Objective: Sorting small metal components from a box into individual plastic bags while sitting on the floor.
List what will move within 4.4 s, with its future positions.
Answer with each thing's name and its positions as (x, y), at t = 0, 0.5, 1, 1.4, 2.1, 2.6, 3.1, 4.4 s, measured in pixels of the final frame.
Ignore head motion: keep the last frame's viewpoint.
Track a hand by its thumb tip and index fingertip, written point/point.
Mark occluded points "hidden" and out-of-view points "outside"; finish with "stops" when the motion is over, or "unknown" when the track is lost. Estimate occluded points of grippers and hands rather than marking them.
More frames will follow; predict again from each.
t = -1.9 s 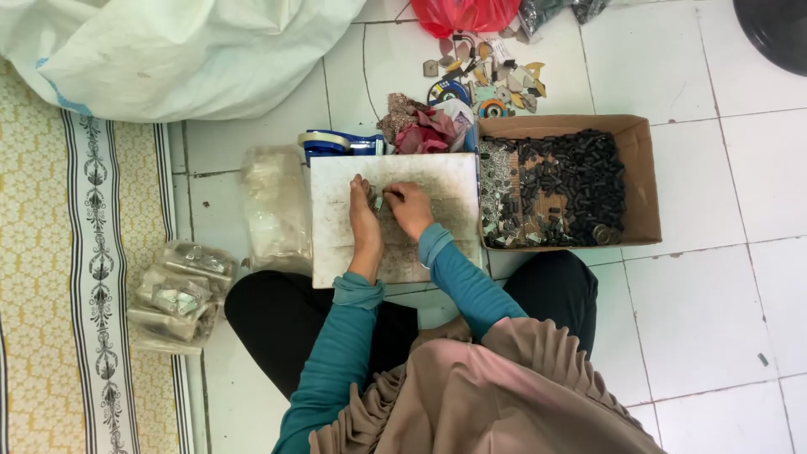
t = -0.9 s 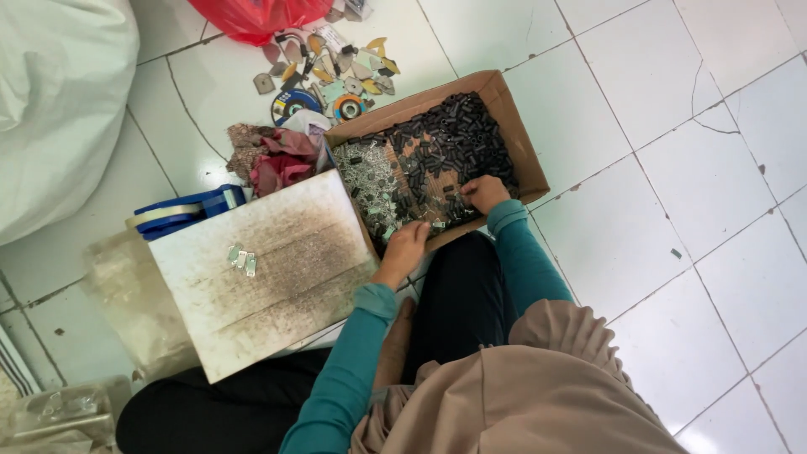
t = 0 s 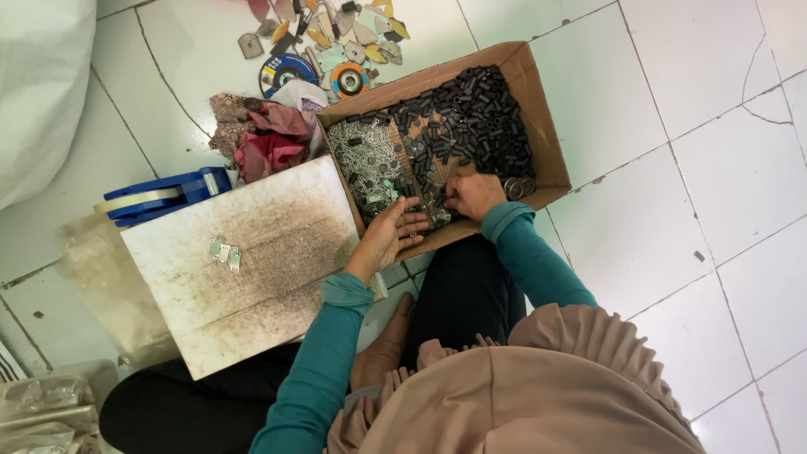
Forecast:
right hand: (447, 204)/(454, 197) (442, 215)/(437, 208) (447, 216)/(449, 211) (447, 200)/(448, 194) (449, 208)/(450, 211) (447, 210)/(447, 209) (453, 199)/(449, 190) (463, 203)/(465, 198)

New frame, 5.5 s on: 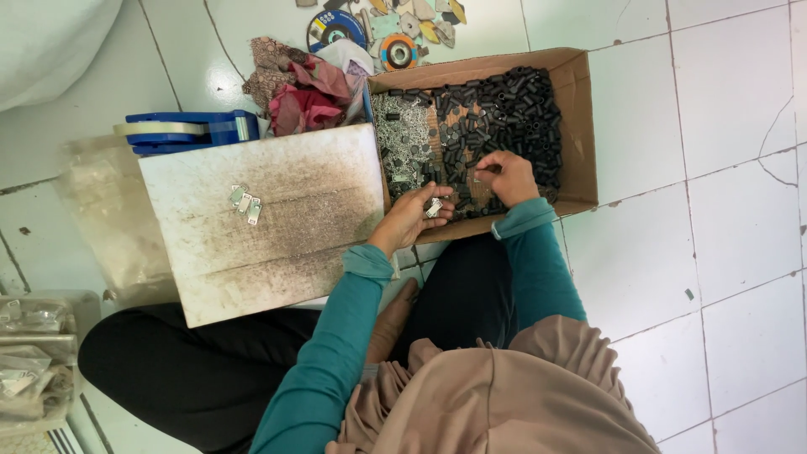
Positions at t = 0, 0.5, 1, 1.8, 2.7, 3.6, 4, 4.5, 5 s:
second bunch of small silver metal plates: (432, 208) (432, 205) (432, 204) (370, 206) (277, 177) stops
left hand: (432, 181)/(451, 190) (430, 179)/(448, 187) (430, 176)/(448, 186) (341, 194)/(366, 180) (227, 199)/(248, 170) (405, 168)/(413, 157) (411, 174)/(405, 148) (408, 185)/(413, 160) (407, 182)/(411, 158)
right hand: (477, 174)/(481, 168) (488, 171)/(490, 171) (484, 176)/(487, 173) (375, 206)/(375, 204) (381, 187)/(377, 177) (420, 187)/(421, 181) (426, 162)/(430, 155) (424, 156)/(423, 141) (420, 156)/(423, 153)

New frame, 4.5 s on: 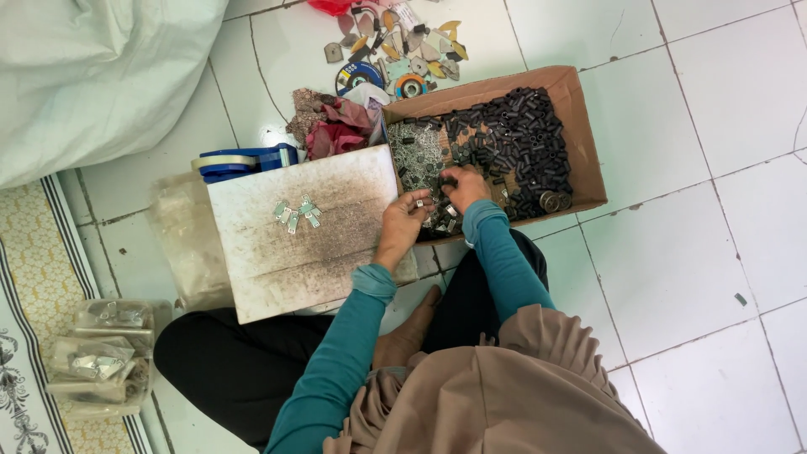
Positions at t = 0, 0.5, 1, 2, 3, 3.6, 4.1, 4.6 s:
left hand: (423, 211)/(426, 189) (422, 208)/(425, 188) (423, 207)/(426, 185) (411, 183)/(433, 191) (395, 181)/(421, 180) stops
right hand: (444, 190)/(442, 177) (442, 191)/(445, 188) (460, 189)/(457, 187) (443, 209)/(444, 189) (444, 206)/(444, 192) (439, 200)/(441, 195) (436, 205)/(437, 198) (445, 191)/(447, 186)

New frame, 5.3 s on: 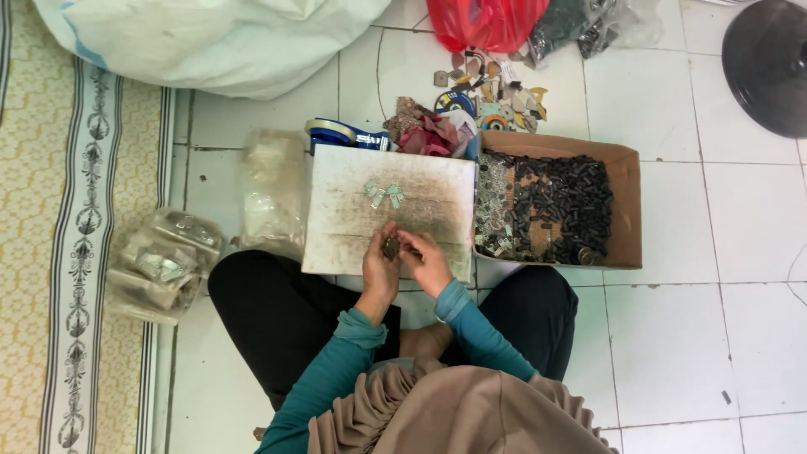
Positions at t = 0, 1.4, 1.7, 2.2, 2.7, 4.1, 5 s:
third bunch of small silver metal plates: (390, 246) (369, 234) stops
left hand: (376, 229)/(392, 220) (493, 217)/(493, 222) (489, 216)/(493, 220) (490, 215)/(490, 219) (487, 215)/(488, 218) (472, 215)/(492, 228) (471, 214)/(482, 223)
right hand: (403, 251)/(400, 232) (500, 256)/(501, 251) (497, 252)/(498, 248) (505, 249)/(503, 246) (498, 250)/(502, 250) (492, 263)/(491, 258) (499, 260)/(494, 258)

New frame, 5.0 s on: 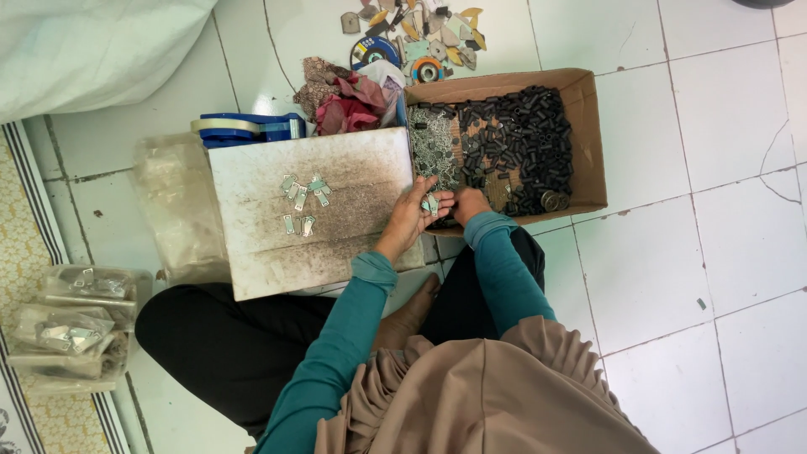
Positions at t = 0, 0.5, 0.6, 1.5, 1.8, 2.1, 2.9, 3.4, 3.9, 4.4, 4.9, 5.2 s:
fourth bunch of small silver metal plates: (430, 204) (431, 204) (432, 204) (431, 205) (430, 204) (430, 204) (429, 205) (429, 204) (428, 202) (386, 233) (328, 233) (331, 245)
few small silver metal pieces: hidden hidden hidden hidden hidden (476, 199) (472, 190) (471, 189) (473, 188) (467, 191) (339, 228) (340, 244)
left hand: (417, 173)/(434, 177) (419, 174)/(434, 176) (420, 175)/(435, 177) (419, 175)/(434, 177) (419, 174)/(434, 176) (421, 175)/(435, 177) (419, 175)/(434, 176) (419, 174)/(434, 175) (418, 173)/(432, 173) (369, 215)/(390, 207) (294, 233)/(306, 202) (271, 251)/(284, 217)
right hand: (459, 206)/(454, 203) (456, 207)/(458, 204) (461, 209)/(465, 206) (476, 204)/(466, 195) (471, 203)/(463, 197) (477, 196)/(470, 183) (475, 190)/(468, 178) (475, 193)/(466, 173) (469, 185)/(464, 173) (469, 180)/(459, 168) (360, 195)/(347, 178) (378, 204)/(363, 186)

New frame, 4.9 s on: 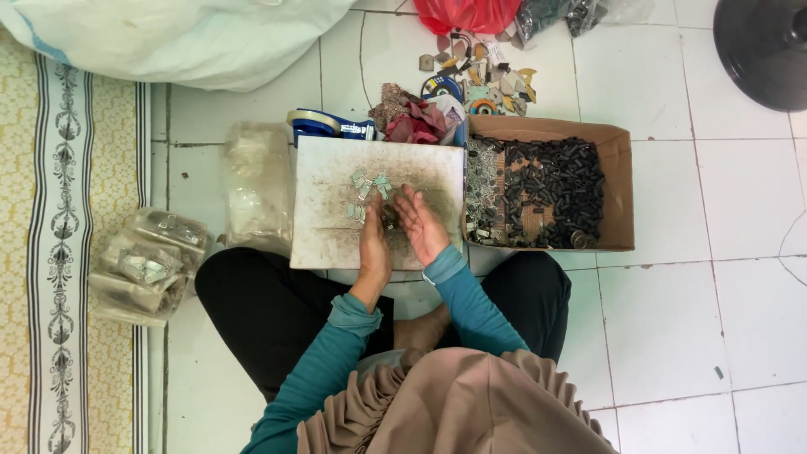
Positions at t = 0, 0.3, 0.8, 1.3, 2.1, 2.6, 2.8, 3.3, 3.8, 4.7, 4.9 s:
clear empty plastic bag: hidden hidden hidden hidden (261, 187) (257, 184) (257, 186) (255, 198) (309, 211) (387, 258) (375, 270)
left hand: (367, 204)/(376, 188) (347, 215)/(358, 195) (277, 268)/(295, 249) (267, 254)/(270, 244) (261, 252)/(264, 248) (261, 247)/(264, 246) (256, 247)/(254, 236) (282, 242)/(233, 213) (283, 251)/(278, 245) (298, 297)/(308, 300) (276, 298)/(285, 306)
right hand: (421, 190)/(407, 183) (435, 199)/(419, 191) (431, 223)/(422, 218) (320, 266)/(313, 260) (279, 215)/(276, 191) (288, 203)/(292, 199) (280, 206)/(285, 203) (269, 244)/(271, 240) (338, 202)/(337, 194) (477, 254)/(480, 242) (461, 253)/(482, 220)

